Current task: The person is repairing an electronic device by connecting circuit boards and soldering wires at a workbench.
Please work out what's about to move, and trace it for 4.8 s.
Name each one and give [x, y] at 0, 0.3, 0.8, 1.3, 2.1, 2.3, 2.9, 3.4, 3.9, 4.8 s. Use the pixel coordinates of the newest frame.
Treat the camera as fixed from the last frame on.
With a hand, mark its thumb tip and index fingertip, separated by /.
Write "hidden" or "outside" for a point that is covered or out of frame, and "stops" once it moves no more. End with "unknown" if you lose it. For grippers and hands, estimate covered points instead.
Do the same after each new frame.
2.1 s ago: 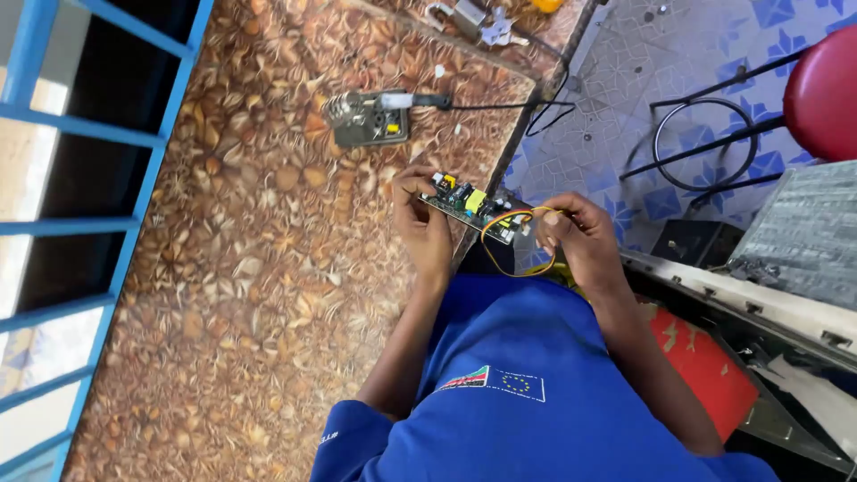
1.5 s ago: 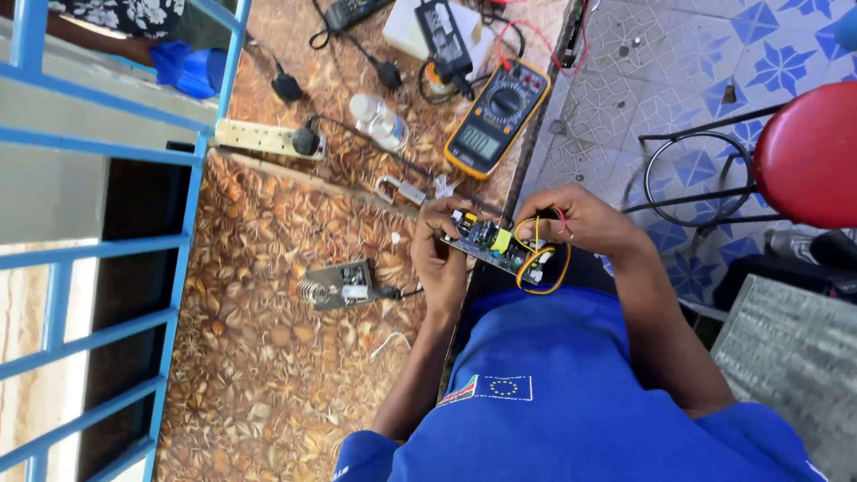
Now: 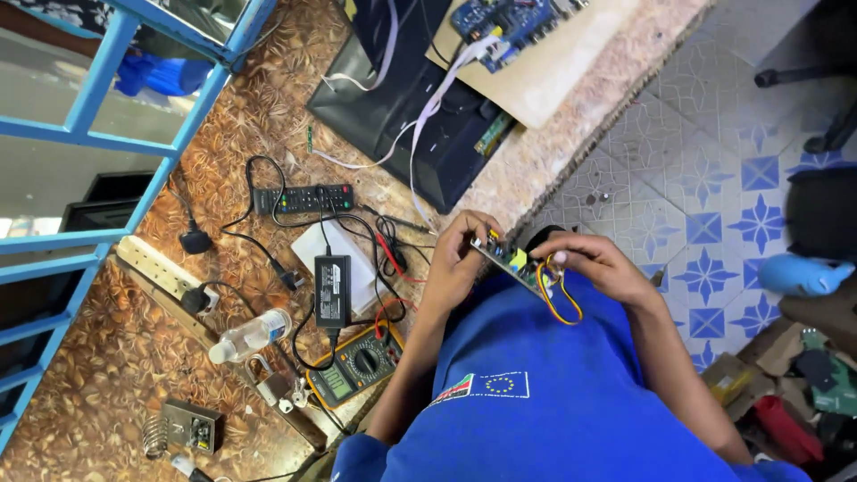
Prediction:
small power supply board with coloured wires: [514, 264] [524, 232] [475, 181] [460, 168] [529, 132] [527, 133] [530, 123] [540, 122] [522, 129] [505, 133]
left hand: [486, 247]/[484, 246] [500, 213]/[494, 219] [448, 163]/[445, 183] [423, 149]/[426, 167] [502, 123]/[511, 143] [476, 131]/[472, 130] [481, 136]/[495, 85] [486, 137]/[497, 87] [486, 152]/[474, 102] [459, 164]/[453, 111]
right hand: [552, 256]/[534, 255] [526, 199]/[519, 199] [619, 84]/[609, 76] [622, 103]/[614, 107] [565, 155]/[529, 131] [561, 149]/[533, 135] [560, 140]/[537, 129] [570, 136]/[548, 134] [563, 141]/[528, 118] [581, 99]/[590, 127]

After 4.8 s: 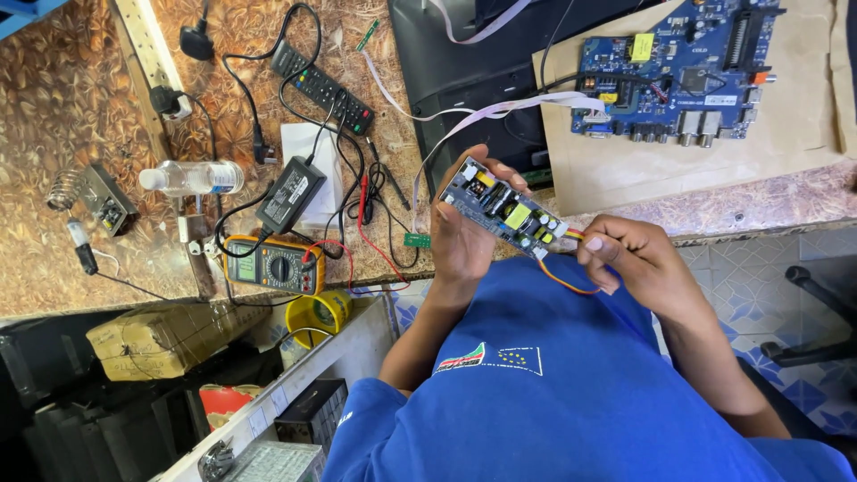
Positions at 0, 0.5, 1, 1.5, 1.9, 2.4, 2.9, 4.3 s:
small power supply board with coloured wires: [503, 209] [455, 198] [392, 167] [449, 150] [461, 140] [470, 138] stops
left hand: [440, 206]/[482, 147] [393, 195]/[430, 137] [338, 168]/[358, 112] [402, 143]/[420, 116] [422, 128]/[427, 107] [439, 114]/[440, 92] [441, 163]/[443, 150] [584, 225]/[586, 214]
right hand: [589, 234]/[576, 260] [632, 258]/[626, 297] [723, 262]/[703, 289] [782, 238]/[764, 230] [777, 212]/[763, 180] [770, 212]/[781, 176] [700, 235]/[693, 200] [636, 206]/[648, 189]

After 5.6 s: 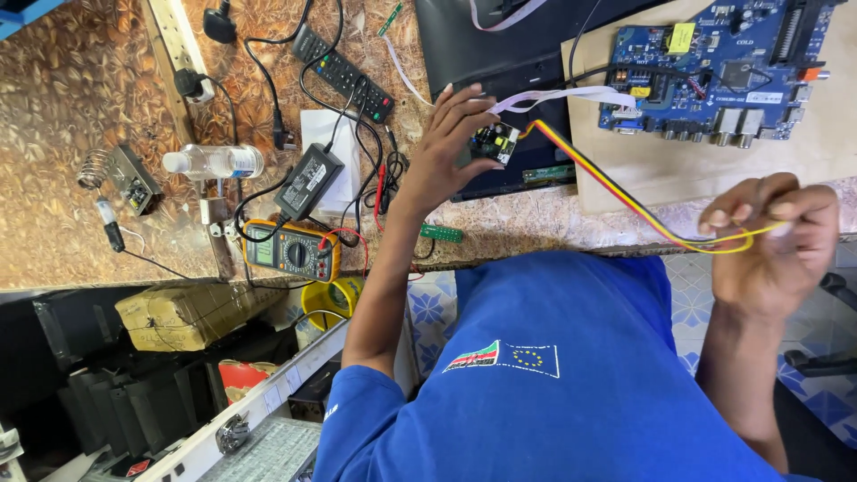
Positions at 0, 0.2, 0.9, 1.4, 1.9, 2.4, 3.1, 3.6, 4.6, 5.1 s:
small power supply board with coloured wires: [490, 139] [475, 150] [486, 204] [484, 204] [491, 201] [493, 199] [494, 198] [503, 194] [496, 135] [500, 126]
left hand: [506, 165]/[500, 118] [488, 185]/[482, 129] [451, 208]/[500, 195] [466, 223]/[495, 201] [475, 222]/[493, 208] [475, 223]/[493, 208] [475, 220]/[493, 208] [525, 225]/[480, 174] [508, 159]/[489, 117] [513, 140]/[500, 92]
right hand: [766, 226]/[774, 215] [805, 222]/[809, 215] [799, 247]/[790, 255] [788, 244]/[786, 247] [785, 240]/[780, 244] [782, 239]/[781, 246] [779, 237]/[780, 239] [777, 247]/[775, 247] [796, 241]/[790, 238] [732, 238]/[728, 229]

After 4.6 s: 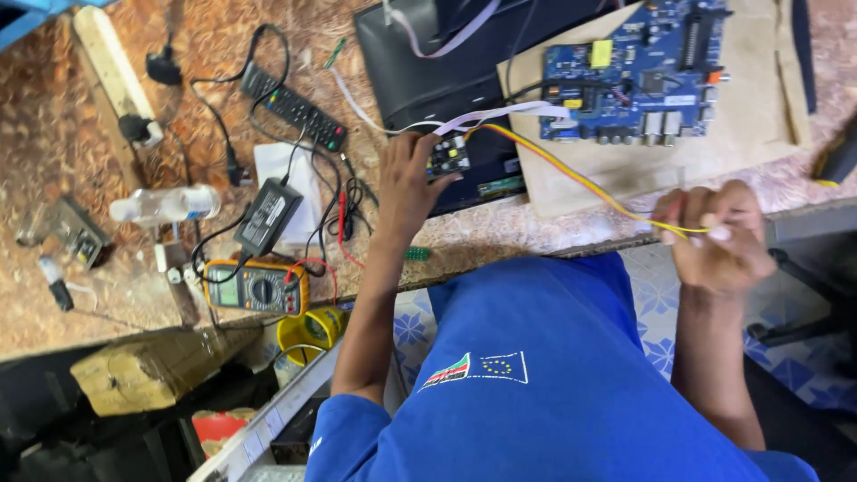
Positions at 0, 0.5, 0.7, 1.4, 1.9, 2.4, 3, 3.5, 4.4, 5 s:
left hand: [460, 178]/[437, 140] [460, 160]/[442, 118] [467, 195]/[509, 182] [586, 207]/[589, 199] [571, 188]/[575, 191] [592, 223]/[586, 210] [582, 198]/[590, 191] [575, 184]/[583, 181] [567, 197]/[576, 192] [556, 188]/[569, 180]
right hand: [713, 230]/[708, 227] [664, 231]/[660, 224] [655, 236]/[653, 227] [637, 250]/[632, 247] [625, 236]/[626, 232] [622, 214]/[599, 203] [593, 226]/[587, 216] [646, 217]/[621, 224] [830, 150]/[851, 133] [680, 158]/[719, 109]

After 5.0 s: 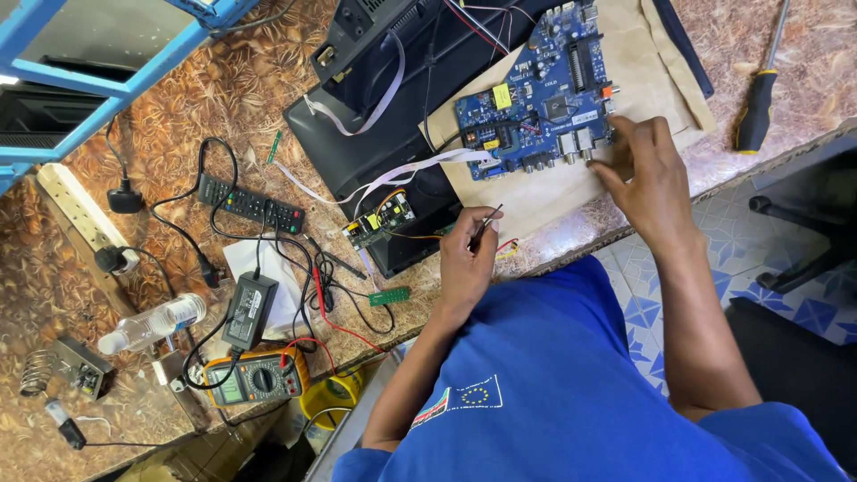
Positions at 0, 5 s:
blue TV main board: [540, 107] [564, 103]
left hand: [492, 225]/[501, 215] [512, 227]/[504, 201]

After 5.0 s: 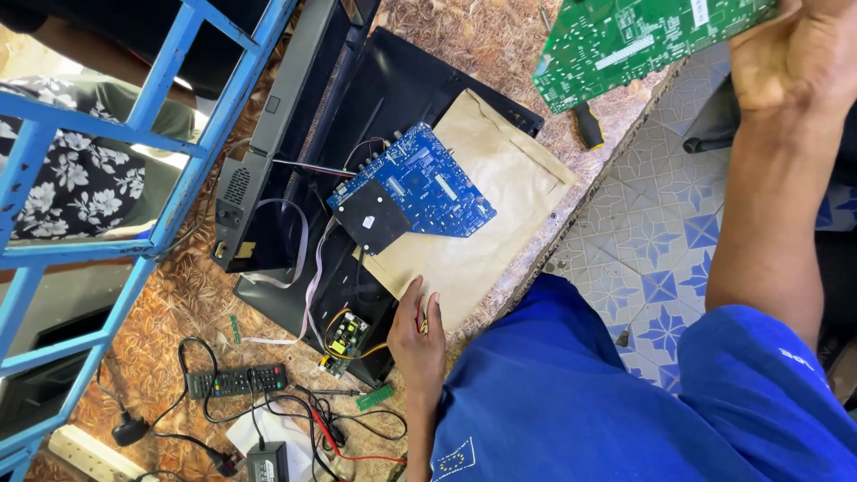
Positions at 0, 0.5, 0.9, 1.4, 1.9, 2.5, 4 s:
large green circuit board: hidden hidden hidden [622, 49] [626, 16] [619, 38] [618, 40]

